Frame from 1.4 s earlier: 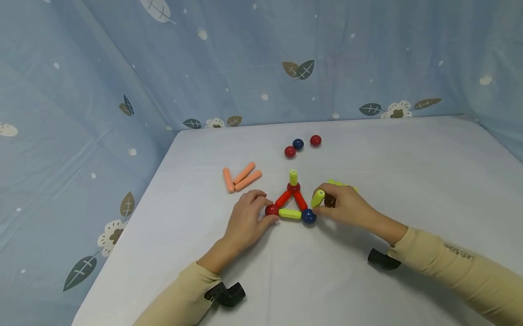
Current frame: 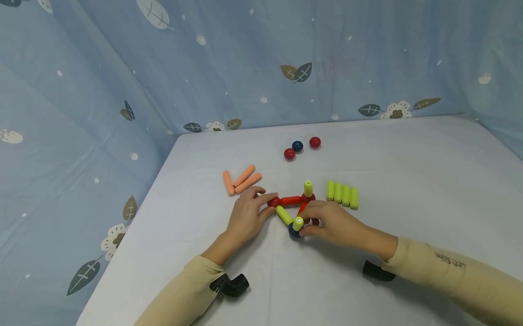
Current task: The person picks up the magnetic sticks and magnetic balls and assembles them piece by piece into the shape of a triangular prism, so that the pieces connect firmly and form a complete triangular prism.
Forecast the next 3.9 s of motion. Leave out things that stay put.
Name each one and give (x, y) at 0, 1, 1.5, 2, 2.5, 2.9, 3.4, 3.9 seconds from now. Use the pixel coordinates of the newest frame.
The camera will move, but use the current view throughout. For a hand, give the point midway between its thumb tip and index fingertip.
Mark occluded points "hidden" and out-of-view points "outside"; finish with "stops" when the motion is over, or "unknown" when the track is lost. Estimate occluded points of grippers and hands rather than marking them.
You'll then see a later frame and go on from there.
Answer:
magnetic stick and ball triangle frame: (293, 210) (288, 205) (289, 205) (287, 210) (286, 210) (286, 204) (286, 200) (295, 200)
lime green magnetic stick: (297, 224) (313, 194) (312, 196) (278, 220) (275, 218) (270, 208) (271, 197) (271, 197)
left hand: (274, 204) (278, 227) (280, 227) (268, 198) (276, 234) (275, 226) (271, 217) (273, 214)
right hand: (299, 233) (321, 205) (311, 206) (318, 203) (334, 166) (326, 148) (314, 145) (320, 152)

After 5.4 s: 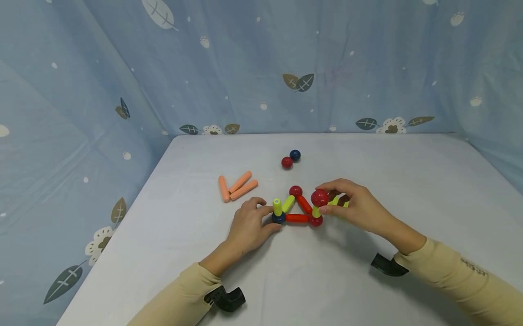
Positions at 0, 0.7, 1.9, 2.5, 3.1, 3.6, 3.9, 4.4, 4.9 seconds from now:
red magnetic ball: (287, 162) (287, 162) (287, 162) (287, 162) (287, 162) (283, 164) (278, 171) (280, 185) (279, 196)
left hand: (276, 221) (277, 221) (278, 221) (273, 187) (288, 162) (282, 166) (277, 172) (278, 187) (278, 197)

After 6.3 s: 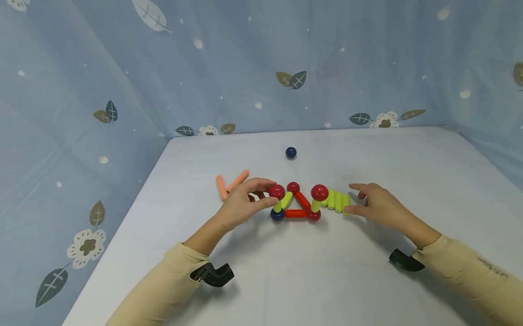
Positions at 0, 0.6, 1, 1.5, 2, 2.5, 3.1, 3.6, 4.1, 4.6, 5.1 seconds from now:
lime green magnetic stick: (346, 204) (348, 198) (350, 197) (340, 169) (300, 187) (296, 192) (296, 193) (298, 193) (298, 193) (298, 193) (292, 187)
right hand: (347, 199) (354, 205) (356, 208) (345, 178) (307, 194) (303, 199) (303, 197) (316, 196) (319, 197) (318, 197) (311, 192)

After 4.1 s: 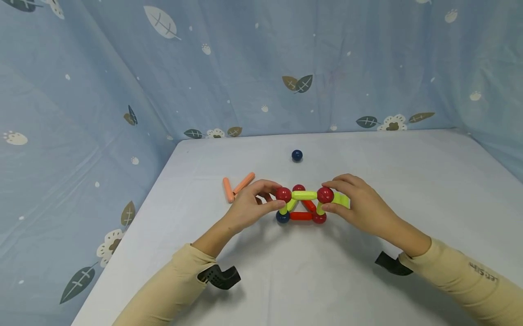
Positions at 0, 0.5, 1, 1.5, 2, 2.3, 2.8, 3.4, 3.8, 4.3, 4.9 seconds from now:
magnetic stick and ball triangle frame: (301, 207) (300, 208) (295, 203) (291, 196) stops
lime green magnetic stick: (283, 209) (283, 209) (277, 203) (274, 195) stops
red magnetic ball: (325, 195) (325, 195) (317, 190) (313, 181) stops
red magnetic ball: (284, 195) (283, 194) (277, 189) (273, 182) stops
lime green magnetic stick: (304, 195) (304, 195) (297, 190) (293, 182) stops
long peach magnetic stick: (228, 190) (228, 190) (228, 190) (228, 190) (226, 184) (225, 186) (222, 195) (249, 201) (271, 202) (292, 198) (296, 196)
left hand: (281, 197) (281, 196) (275, 190) (260, 182) (226, 188) (221, 192) (216, 201) (245, 205) (268, 210) (286, 204) (290, 201)
right hand: (324, 199) (323, 199) (315, 195) (311, 184) stops

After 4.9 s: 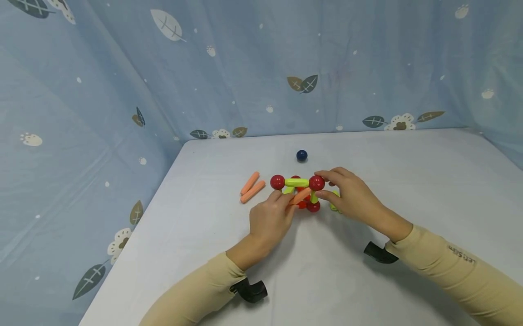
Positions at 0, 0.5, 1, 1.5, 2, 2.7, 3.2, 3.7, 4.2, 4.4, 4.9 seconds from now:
magnetic stick and ball triangle frame: (297, 197) (296, 197) (296, 197) (296, 197) (296, 197) (296, 194) (295, 193) (289, 187) (290, 187) (292, 187) (294, 186)
lime green magnetic stick: (278, 196) (278, 196) (278, 196) (278, 196) (277, 195) (280, 184) (280, 183) hidden hidden hidden hidden
red magnetic ball: (316, 183) (317, 184) (317, 184) (316, 183) (314, 185) (306, 192) (302, 194) (278, 184) (275, 181) (277, 182) (280, 180)
red magnetic ball: (277, 182) (277, 182) (277, 182) (277, 182) (275, 182) (280, 170) (280, 170) (283, 156) (287, 156) (289, 156) (292, 155)
lime green magnetic stick: (297, 182) (297, 182) (297, 182) (297, 182) (295, 183) (292, 181) (290, 181) (281, 169) (282, 167) (284, 167) (287, 166)
long peach magnetic stick: (300, 197) (296, 198) (296, 198) (297, 197) (295, 196) (289, 193) (287, 193) (285, 185) (284, 178) (286, 178) (289, 176)
lime green magnetic stick: hidden hidden hidden hidden hidden hidden (350, 209) (350, 209) (352, 206) (358, 207) (356, 198)
left hand: (295, 201) (278, 211) (277, 203) (279, 203) (278, 206) (276, 200) (301, 215) (280, 205) (278, 203) stops
right hand: (317, 186) (316, 187) (316, 186) (317, 187) (314, 189) (312, 197) (320, 183) (346, 194) (354, 206) (358, 210) (359, 204)

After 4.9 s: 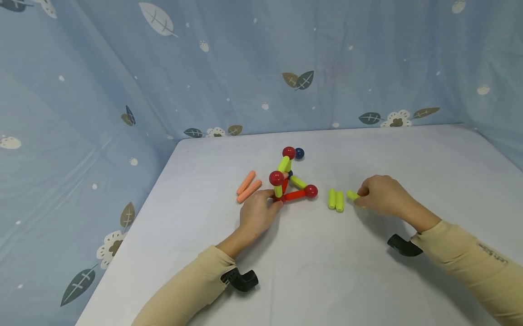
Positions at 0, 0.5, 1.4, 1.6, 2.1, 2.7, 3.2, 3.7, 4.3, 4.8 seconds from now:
lime green magnetic stick: (354, 197) (319, 183) (312, 187) stops
dark blue magnetic ball: (300, 153) (300, 153) (300, 153) (300, 153) (300, 153) (300, 153) (300, 153) (300, 153) (295, 153) (317, 168)
right hand: (357, 202) (320, 188) (315, 191) (315, 191) (312, 189) (312, 189) (312, 190) (305, 159) (293, 158) (318, 170)

